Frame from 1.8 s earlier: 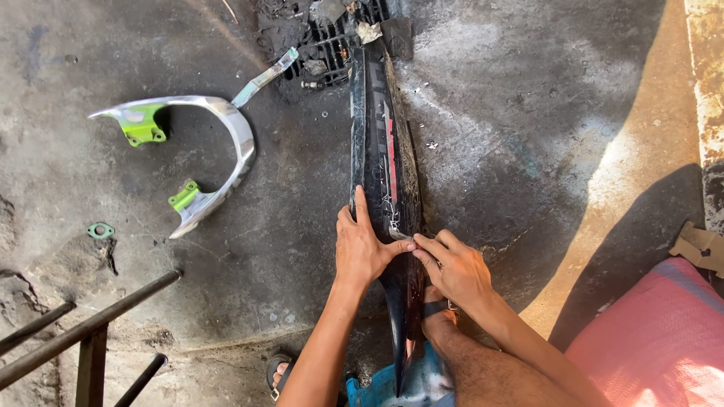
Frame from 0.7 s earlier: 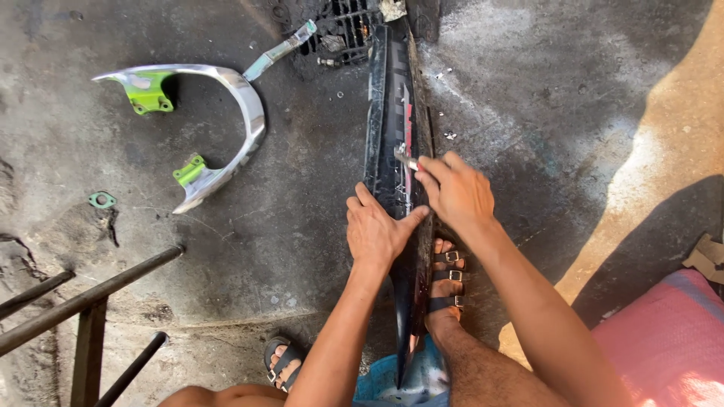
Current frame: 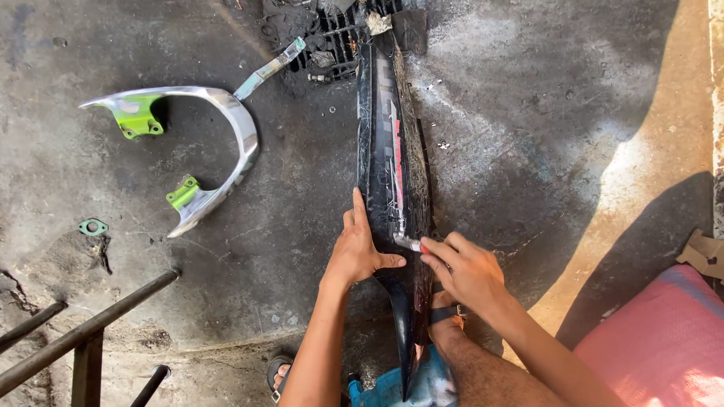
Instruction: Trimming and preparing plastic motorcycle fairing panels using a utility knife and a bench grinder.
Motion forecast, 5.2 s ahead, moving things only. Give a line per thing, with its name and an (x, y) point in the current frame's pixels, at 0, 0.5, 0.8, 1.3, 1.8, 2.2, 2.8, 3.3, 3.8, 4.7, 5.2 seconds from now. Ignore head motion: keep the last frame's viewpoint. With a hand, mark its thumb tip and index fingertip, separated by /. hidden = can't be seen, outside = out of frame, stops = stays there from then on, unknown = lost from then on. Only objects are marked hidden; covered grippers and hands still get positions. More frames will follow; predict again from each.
black plastic fairing panel with red stripe: (394, 201) (394, 200) (394, 203) (394, 204) (392, 204) (393, 199) (394, 195) (395, 191) (390, 182) (423, 191) (427, 191)
red utility knife: (423, 248) (418, 223) (423, 233) (420, 227) (417, 226) (416, 224) (416, 214) (425, 207) (427, 192) (454, 224) (454, 238)
left hand: (402, 267)/(352, 194) (405, 266)/(352, 194) (405, 266)/(351, 195) (407, 265)/(352, 195) (410, 225)/(352, 185) (408, 227)/(353, 181) (409, 218)/(355, 178) (414, 208)/(354, 181) (418, 226)/(347, 183) (433, 238)/(380, 174) (444, 235)/(394, 169)
right hand: (427, 257)/(422, 241) (423, 239)/(419, 225) (425, 244)/(422, 230) (424, 234)/(416, 220) (421, 233)/(418, 220) (421, 230)/(415, 220) (419, 225)/(417, 212) (420, 212)/(418, 196) (420, 204)/(425, 181) (450, 237)/(455, 216) (446, 245)/(446, 224)

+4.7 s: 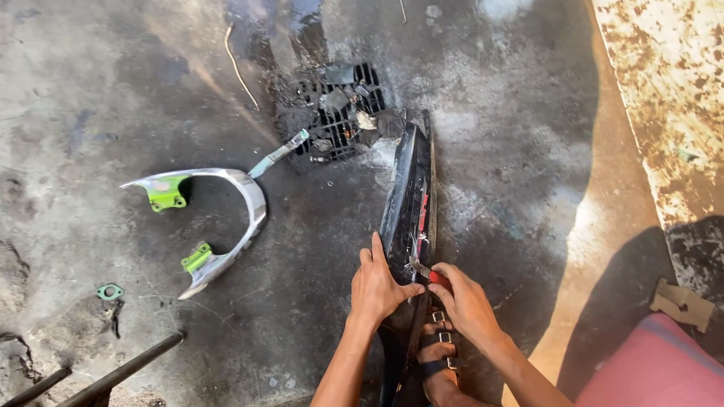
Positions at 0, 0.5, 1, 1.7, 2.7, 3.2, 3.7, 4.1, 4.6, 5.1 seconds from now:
red utility knife: (437, 277) (437, 290) (433, 293) (438, 287) (444, 271) (428, 289) (430, 278) (434, 269) (423, 249) (430, 280)
left hand: (419, 291)/(370, 236) (427, 287)/(383, 231) (424, 293)/(386, 231) (431, 286)/(390, 232) (429, 271)/(390, 230) (422, 291)/(378, 235) (424, 281)/(381, 232) (428, 275)/(382, 231) (419, 259)/(376, 235) (425, 281)/(384, 229)
right hand: (434, 289)/(437, 270) (431, 296)/(430, 278) (429, 300)/(427, 283) (433, 291)/(431, 280) (436, 280)/(435, 272) (428, 293)/(425, 282) (430, 284)/(428, 275) (432, 278)/(430, 268) (423, 256)/(424, 245) (428, 287)/(427, 276)

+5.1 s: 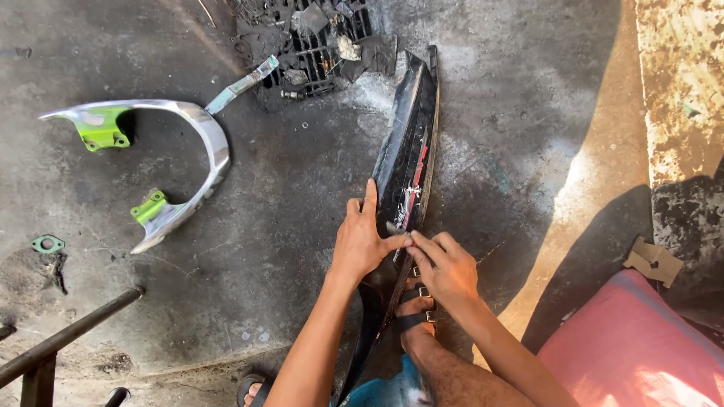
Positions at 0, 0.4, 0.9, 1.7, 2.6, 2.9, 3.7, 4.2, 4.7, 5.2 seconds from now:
black plastic fairing panel with red stripe: (398, 209) (402, 208) (404, 201) (408, 206) (394, 208) (393, 210) (394, 214) (415, 203) stops
red utility knife: (414, 240) (415, 239) (418, 227) (456, 205) (456, 237) (453, 223) (449, 262) (436, 268) stops
left hand: (409, 241)/(367, 182) (413, 239)/(370, 182) (417, 226)/(369, 179) (414, 257)/(380, 181) (365, 203)/(358, 190) (361, 203)/(356, 194) (369, 206)/(356, 189) (420, 236)/(411, 216) (420, 232)/(409, 225) (398, 215)/(403, 217)
right hand: (412, 247)/(411, 235) (414, 243)/(414, 233) (415, 231)/(416, 220) (451, 213)/(455, 205) (453, 231)/(451, 223) (437, 232)/(435, 226) (450, 240)/(428, 260) (437, 250)/(419, 281) (431, 250)/(412, 283) (432, 248)/(413, 281)

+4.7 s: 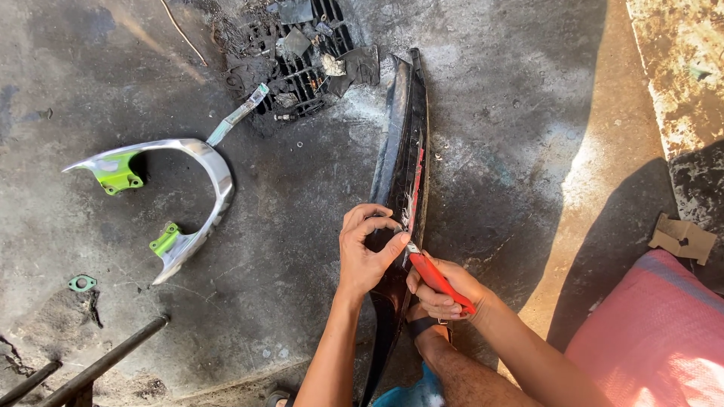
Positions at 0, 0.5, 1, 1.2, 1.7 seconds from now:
black plastic fairing panel with red stripe: (399, 203) (398, 206) (384, 217) (358, 226) (298, 234)
red utility knife: (433, 275) (434, 274) (434, 272) (427, 278) (359, 285)
left hand: (409, 236)/(398, 230) (387, 221)/(392, 222) (366, 214)/(348, 209) (328, 225)/(320, 226) (281, 272)/(259, 259)
right hand: (431, 252)/(414, 287) (431, 250)/(414, 285) (433, 249)/(416, 285) (424, 252)/(407, 281) (371, 316)/(353, 270)

